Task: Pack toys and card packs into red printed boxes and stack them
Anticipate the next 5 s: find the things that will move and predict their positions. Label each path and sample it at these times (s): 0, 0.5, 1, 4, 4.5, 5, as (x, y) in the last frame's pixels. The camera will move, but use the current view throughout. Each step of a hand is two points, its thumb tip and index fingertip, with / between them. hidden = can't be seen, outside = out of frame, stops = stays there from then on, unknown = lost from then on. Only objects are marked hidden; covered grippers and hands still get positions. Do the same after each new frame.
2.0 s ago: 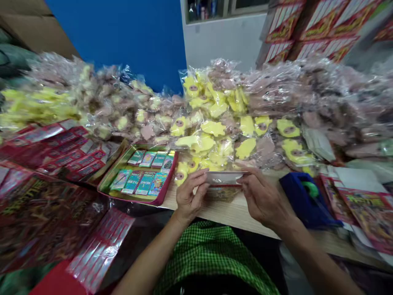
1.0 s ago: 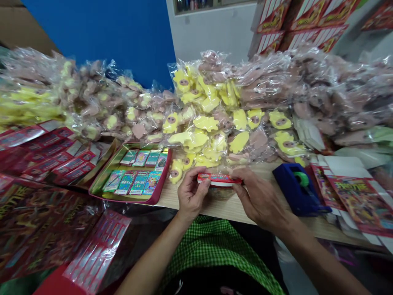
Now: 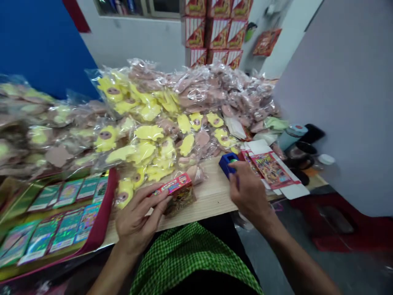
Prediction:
red printed toy box: (177, 193) (181, 188) (182, 185) hidden hidden hidden
red printed toy box: hidden hidden hidden (181, 217) (171, 200) (178, 218)
left hand: (166, 198)/(169, 194) (176, 192)/(179, 188) (178, 195)/(181, 193) (188, 254)/(183, 187) (158, 205)/(175, 189) (159, 213)/(149, 195)
right hand: (233, 176)/(227, 169) (239, 176)/(238, 174) (241, 181)/(246, 188) (191, 203)/(182, 192) unknown

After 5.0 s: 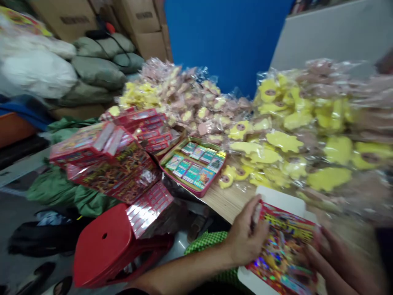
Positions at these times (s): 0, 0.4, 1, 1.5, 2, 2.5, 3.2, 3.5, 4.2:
red printed toy box: (282, 247) (283, 270) (275, 275) (270, 273) (298, 258) (327, 225) (324, 222) (327, 226) (279, 219)
left hand: (272, 224)/(257, 196) (267, 221)/(256, 211) (272, 241)/(268, 226) (264, 245)/(270, 237) (266, 226)/(281, 225) (288, 216)/(309, 216) (299, 224)/(305, 225) (299, 226)/(319, 223) (252, 197)/(251, 191)
right hand: (304, 245)/(302, 222) (312, 244)/(302, 236) (298, 248)/(289, 246) (290, 255)/(286, 258) (364, 276)/(342, 250) outside (359, 262)/(355, 225) (320, 224)/(316, 193) (317, 237)/(321, 214)

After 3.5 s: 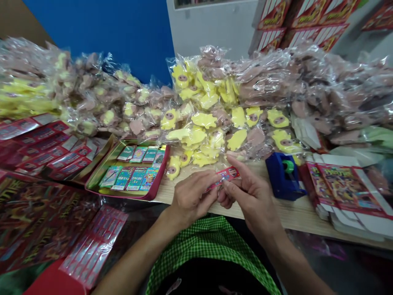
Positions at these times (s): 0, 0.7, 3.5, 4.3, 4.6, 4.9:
red printed toy box: (223, 179) (207, 188) (192, 209) (173, 206) stops
left hand: (215, 187)/(222, 179) (184, 180)/(183, 175) (112, 180)/(120, 176) unknown
right hand: (222, 179)/(225, 156) (231, 187)/(237, 167) (208, 179)/(201, 173) (176, 184)/(170, 186) (179, 186)/(172, 188) (199, 191)/(196, 192)

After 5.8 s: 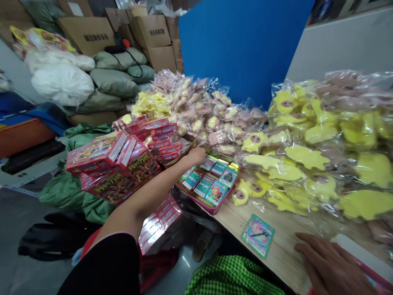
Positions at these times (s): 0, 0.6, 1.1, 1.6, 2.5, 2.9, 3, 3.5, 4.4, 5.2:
red printed toy box: (359, 269) (359, 269) (359, 269) (359, 269) (359, 269) (359, 269) outside hidden hidden hidden
teal card pack with sword picture: (259, 235) (259, 235) (267, 235) (271, 240) (269, 232) stops
small bunch of teal card packs: hidden (199, 159) (249, 220) (241, 220) (234, 215) stops
orange and blue card pack: hidden hidden hidden hidden hidden (388, 256) outside outside hidden hidden
left hand: (208, 160)/(205, 156) (204, 154)/(201, 149) (244, 234)/(248, 220) (229, 236)/(245, 229) (233, 215)/(235, 215) (331, 250)/(315, 232) (363, 278)/(342, 241) outside (370, 263)/(382, 266) outside
right hand: (307, 255)/(293, 249) (309, 252)/(295, 248) (268, 265)/(258, 241) (277, 271)/(254, 240) (313, 255)/(299, 253) outside outside unknown

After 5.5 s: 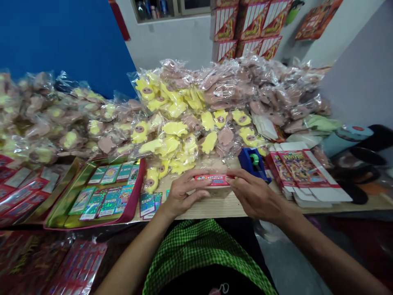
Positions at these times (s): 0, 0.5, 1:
red printed toy box: (213, 183) (239, 181) (241, 179)
left hand: (207, 192)/(213, 183) (219, 184)/(224, 181) (226, 189)/(231, 187)
right hand: (236, 188)/(225, 191) (270, 173)/(268, 175) (266, 179)/(268, 187)

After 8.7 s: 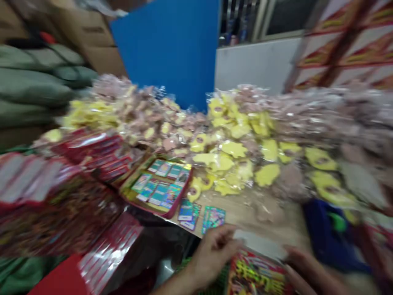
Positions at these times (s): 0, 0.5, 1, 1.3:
red printed toy box: (258, 269) (266, 291) outside (288, 240)
left hand: (247, 243)/(248, 239) (257, 245)/(251, 236) (249, 272)/(250, 267) (270, 239)/(291, 239)

